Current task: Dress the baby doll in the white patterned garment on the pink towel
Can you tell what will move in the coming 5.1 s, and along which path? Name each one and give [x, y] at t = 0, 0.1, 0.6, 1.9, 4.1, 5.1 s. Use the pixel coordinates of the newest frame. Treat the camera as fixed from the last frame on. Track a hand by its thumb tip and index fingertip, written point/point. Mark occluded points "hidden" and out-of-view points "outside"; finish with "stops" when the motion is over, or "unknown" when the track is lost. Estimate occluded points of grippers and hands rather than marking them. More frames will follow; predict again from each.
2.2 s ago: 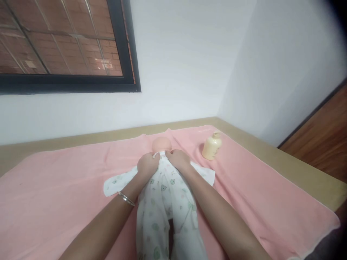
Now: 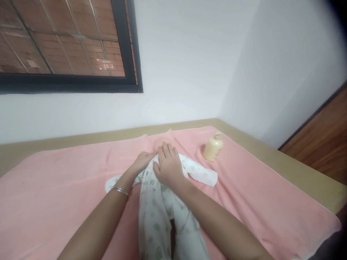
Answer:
right hand: [155, 163]/[158, 149] [154, 165]/[156, 149] [152, 172]/[152, 154] [153, 174]/[153, 156] stops

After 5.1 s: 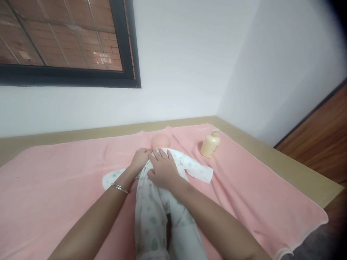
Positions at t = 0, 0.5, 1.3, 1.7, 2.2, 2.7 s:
baby doll in white patterned garment: [161, 188] [161, 189] [162, 189] [162, 188] [161, 185] [174, 168]
right hand: [152, 170]/[150, 153] [151, 169]/[152, 154] [148, 169]/[149, 151] [150, 170]/[146, 152] [149, 167]/[146, 151] [235, 116]/[255, 95]

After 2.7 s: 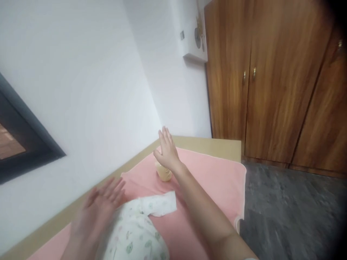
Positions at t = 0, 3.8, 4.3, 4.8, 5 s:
baby doll in white patterned garment: [136, 235] [136, 235] outside outside outside
right hand: [157, 149]/[160, 130] outside [98, 247]/[91, 238] outside/[92, 251] [105, 258]/[109, 230]

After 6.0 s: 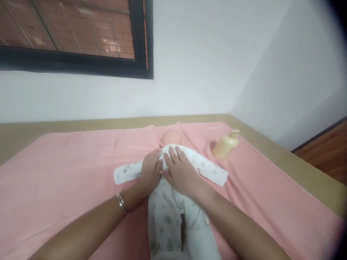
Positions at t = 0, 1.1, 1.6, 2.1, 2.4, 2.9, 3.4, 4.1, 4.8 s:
baby doll in white patterned garment: [172, 187] [173, 188] [174, 186] [174, 185] [175, 184] [172, 184] [172, 182] [172, 176] [174, 178]
left hand: [160, 160]/[163, 151] [162, 161]/[163, 151] [160, 160]/[163, 152] [170, 145]/[168, 150] [168, 147]/[164, 151] [166, 147]/[164, 154] [168, 146]/[165, 155] [164, 147]/[162, 156] [166, 148]/[166, 155]
right hand: [164, 168]/[168, 151] [169, 157]/[172, 145] [168, 163]/[162, 151] [172, 143]/[177, 152] [174, 145]/[178, 151] [172, 145]/[177, 151] [172, 145]/[178, 151] [173, 148]/[177, 155] [174, 147]/[178, 156]

